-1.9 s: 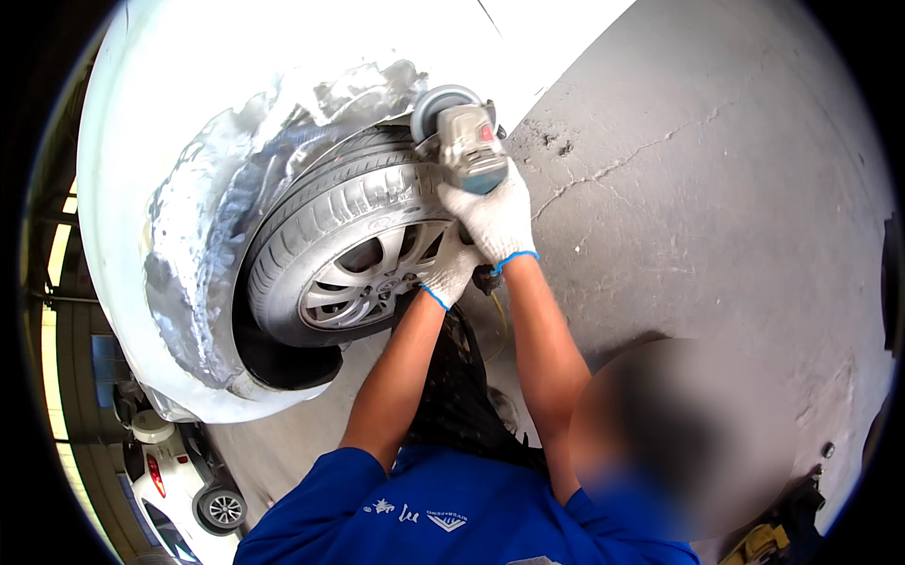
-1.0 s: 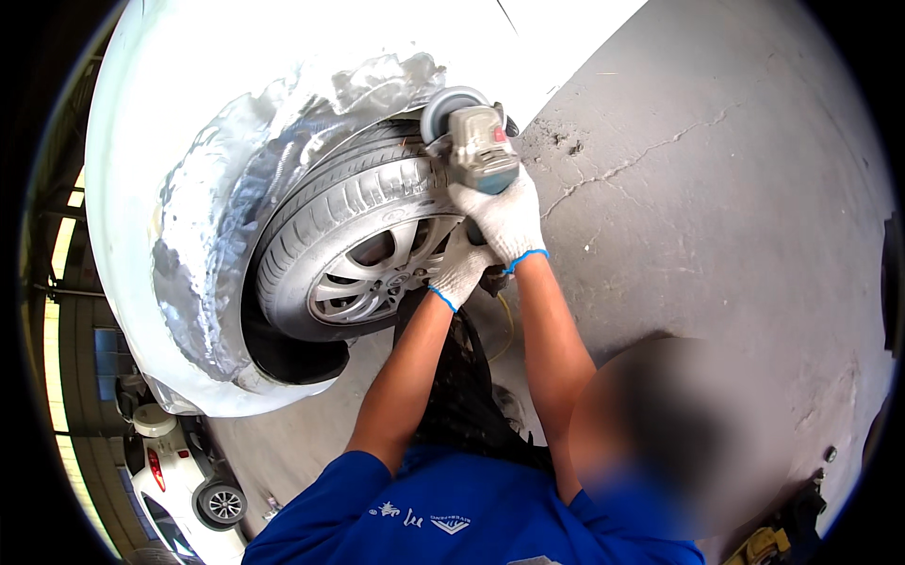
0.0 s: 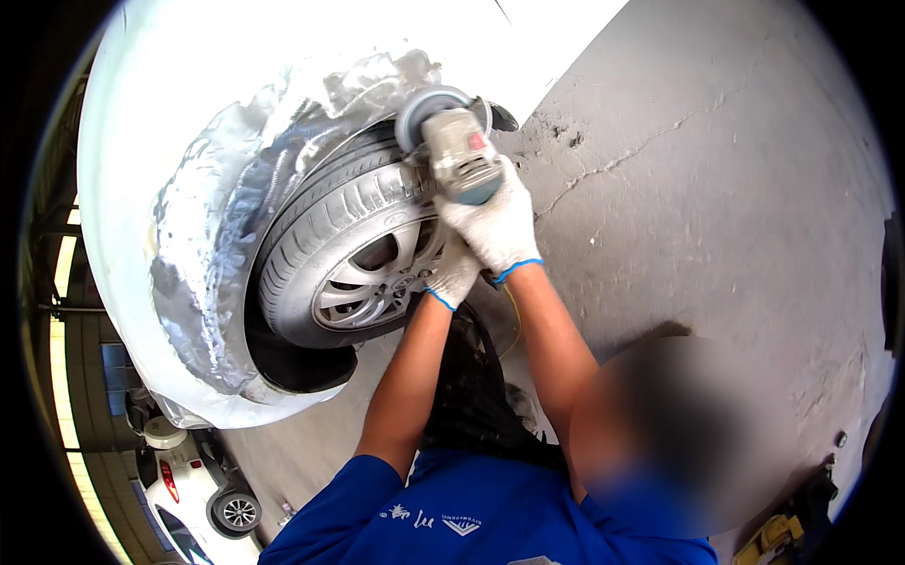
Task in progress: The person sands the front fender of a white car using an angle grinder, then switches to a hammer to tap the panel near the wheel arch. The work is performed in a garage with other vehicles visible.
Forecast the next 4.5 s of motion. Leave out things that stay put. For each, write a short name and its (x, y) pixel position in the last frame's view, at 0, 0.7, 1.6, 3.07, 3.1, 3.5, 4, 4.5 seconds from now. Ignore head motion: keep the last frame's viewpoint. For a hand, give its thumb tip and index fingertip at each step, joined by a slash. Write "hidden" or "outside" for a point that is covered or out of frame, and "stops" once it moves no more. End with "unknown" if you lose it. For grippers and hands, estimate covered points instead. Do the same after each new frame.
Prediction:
angle grinder: (468, 174) (499, 135) (483, 124) (484, 118) (485, 119) (484, 129) (491, 130) (495, 135)
left hand: (503, 236)/(481, 201) (527, 219)/(512, 193) (517, 209)/(506, 189) (514, 200)/(499, 178) (514, 202)/(498, 178) (509, 212)/(488, 183) (511, 215)/(489, 185) (517, 217)/(491, 184)
right hand: (436, 195)/(465, 161) (464, 155)/(482, 133) (457, 144)/(475, 122) (459, 137)/(473, 117) (461, 139)/(474, 120) (459, 155)/(471, 134) (466, 151)/(471, 137) (466, 150)/(475, 135)

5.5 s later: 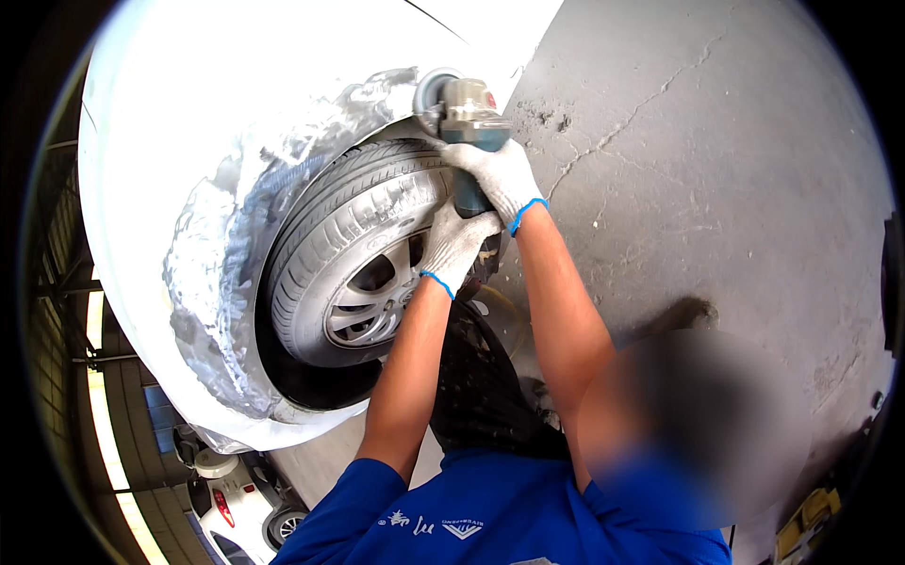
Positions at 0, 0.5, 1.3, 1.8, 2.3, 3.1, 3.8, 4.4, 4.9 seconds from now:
angle grinder: (475, 134) (463, 122) (420, 134) (439, 120) (407, 132) (459, 145) (448, 156) (450, 174) (446, 163)
left hand: (502, 213)/(490, 198) (496, 202)/(484, 190) (478, 213)/(457, 182) (482, 204)/(475, 188) (463, 213)/(442, 182) (497, 222)/(480, 204) (489, 234)/(471, 216) (489, 240)/(464, 216) (479, 243)/(446, 219)
right hand: (445, 151)/(454, 139) (435, 145)/(443, 131) (396, 167)/(413, 136) (407, 154)/(422, 131) (380, 169)/(401, 131) (432, 171)/(443, 149) (425, 188)/(435, 164) (428, 195)/(435, 171) (414, 192)/(420, 172)

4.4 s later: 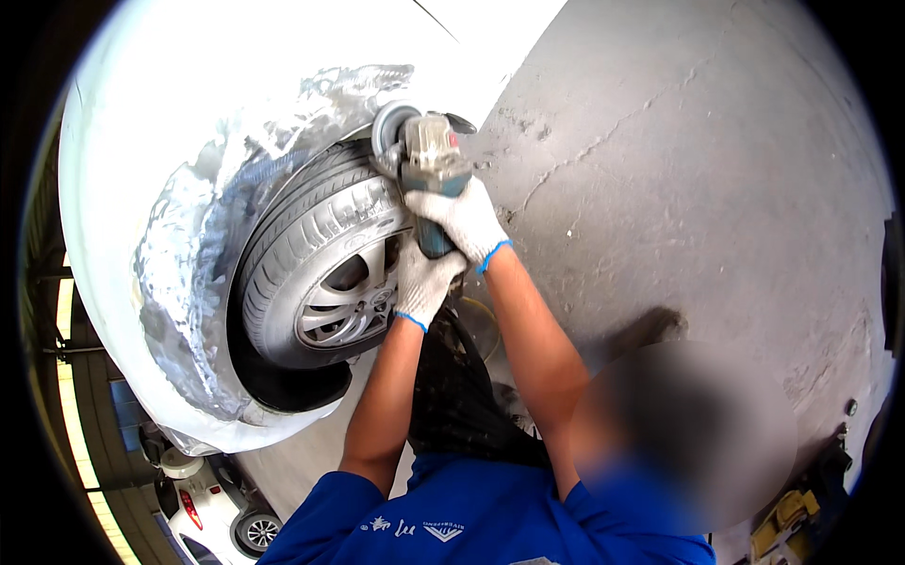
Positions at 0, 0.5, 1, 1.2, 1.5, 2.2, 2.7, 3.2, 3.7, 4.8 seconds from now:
angle grinder: (436, 175) (432, 163) (402, 175) (406, 170) (404, 164) (382, 210) (380, 187) (438, 152) (452, 153) (360, 229)
left hand: (470, 244)/(445, 218) (459, 246)/(426, 221) (446, 257)/(410, 229) (448, 257)/(415, 230) (454, 254)/(425, 230) (446, 277)/(416, 245) (454, 265)/(420, 237) (491, 238)/(474, 219) (498, 235)/(483, 219) (453, 282)/(420, 258)
right hand: (412, 195)/(420, 171) (399, 190)/(405, 171) (379, 201)/(388, 176) (377, 204)/(386, 174) (381, 201)/(390, 174) (362, 240)/(377, 193) (352, 229)/(367, 180) (395, 181)/(417, 147) (412, 179)/(431, 151) (324, 284)/(338, 217)

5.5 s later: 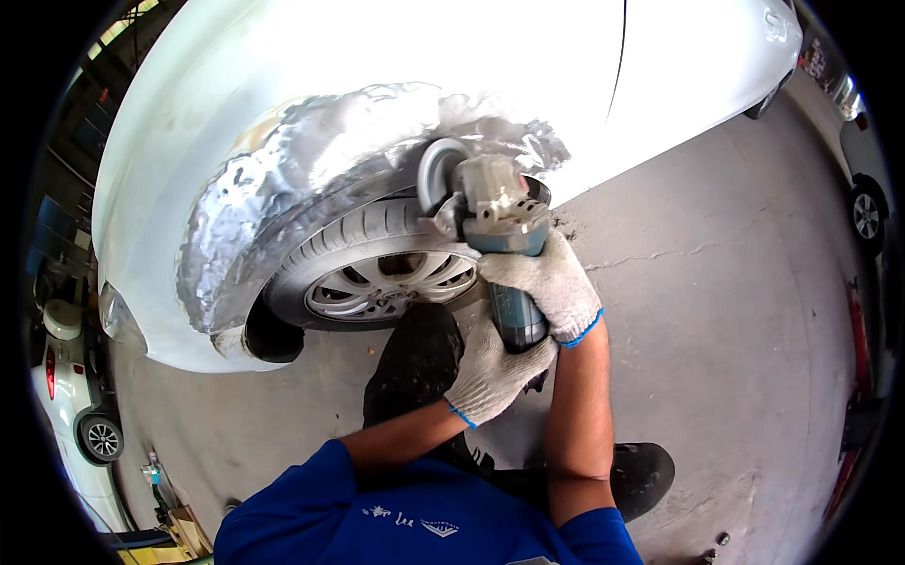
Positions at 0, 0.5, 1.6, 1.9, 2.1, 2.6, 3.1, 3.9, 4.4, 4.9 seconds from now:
angle grinder: (506, 233) (460, 259) (444, 261) (405, 305) (367, 325) (400, 284) (359, 346) (530, 297) (557, 312) (584, 322)
left hand: (557, 344)/(521, 293) (531, 358)/(496, 309) (504, 370)/(460, 314) (494, 374)/(454, 331) (470, 377)/(448, 340) (503, 381)/(475, 329) (473, 405)/(457, 364) (513, 429)/(502, 377) (532, 427)/(515, 377) (533, 427)/(527, 380)
right hand: (484, 263)/(490, 231) (424, 300)/(438, 251) (389, 317)/(406, 260) (359, 350)/(375, 287) (334, 362)/(353, 302) (325, 344)/(349, 279) (312, 383)/(326, 328) (489, 320)/(510, 293) (523, 323)/(540, 306) (553, 324)/(570, 313)

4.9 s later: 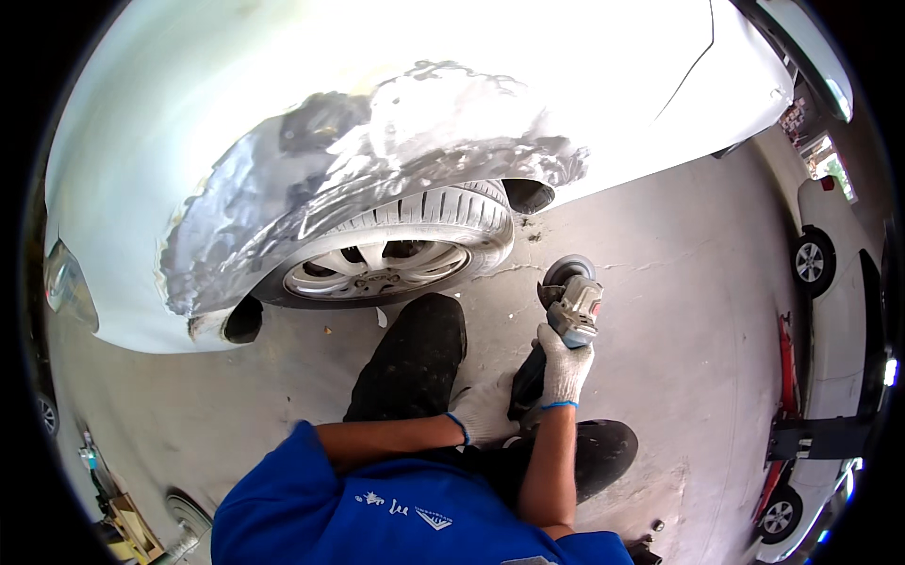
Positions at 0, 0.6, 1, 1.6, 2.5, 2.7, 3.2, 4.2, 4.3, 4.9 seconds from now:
angle grinder: (570, 326) (574, 340) (579, 328) (572, 322) (546, 314) (522, 311) (530, 236) (569, 199) (583, 205) (568, 195)
left hand: (516, 419)/(509, 374) (371, 179)/(405, 64) (420, 193)/(492, 108) (427, 223)/(487, 167) (478, 415)/(485, 367) (481, 418)/(487, 374) (519, 328)/(498, 280) (547, 297)/(526, 254) (549, 302)/(530, 265) (557, 290)/(537, 252)
right hand: (545, 326)/(558, 317) (552, 338)/(563, 329) (554, 325)/(566, 314) (550, 316)/(565, 306) (533, 324)/(537, 313) (512, 322)/(525, 301) (498, 251)/(525, 219) (542, 206)/(554, 189) (552, 210)/(561, 194) (542, 205)/(557, 186)

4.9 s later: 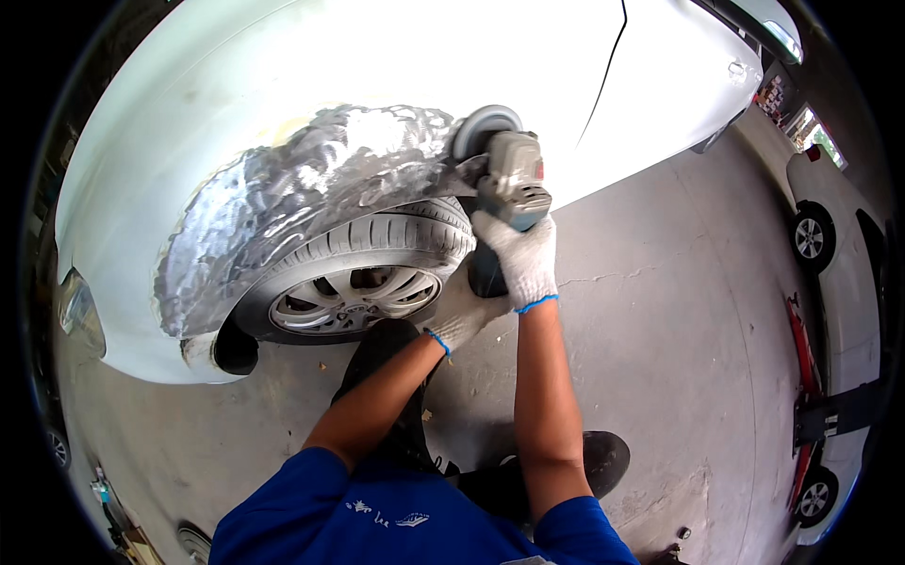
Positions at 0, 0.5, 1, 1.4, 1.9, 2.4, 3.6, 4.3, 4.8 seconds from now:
angle grinder: (512, 203) (520, 241) (500, 214) (500, 219) (497, 235) (526, 211) (574, 255) (485, 256) (475, 238)
left hand: (516, 298)/(495, 265) (504, 343)/(479, 291) (496, 336)/(462, 277) (502, 340)/(473, 291) (490, 341)/(458, 286) (497, 316)/(472, 264) (516, 350)/(510, 303) (472, 351)/(458, 309) (456, 330)/(427, 293)
right hand: (481, 215)/(497, 196) (492, 248)/(502, 232) (470, 236)/(480, 219) (466, 241)/(479, 224) (461, 247)/(478, 225) (491, 217)/(500, 207) (547, 255)/(563, 244) (461, 275)/(472, 252) (451, 253)/(459, 235)

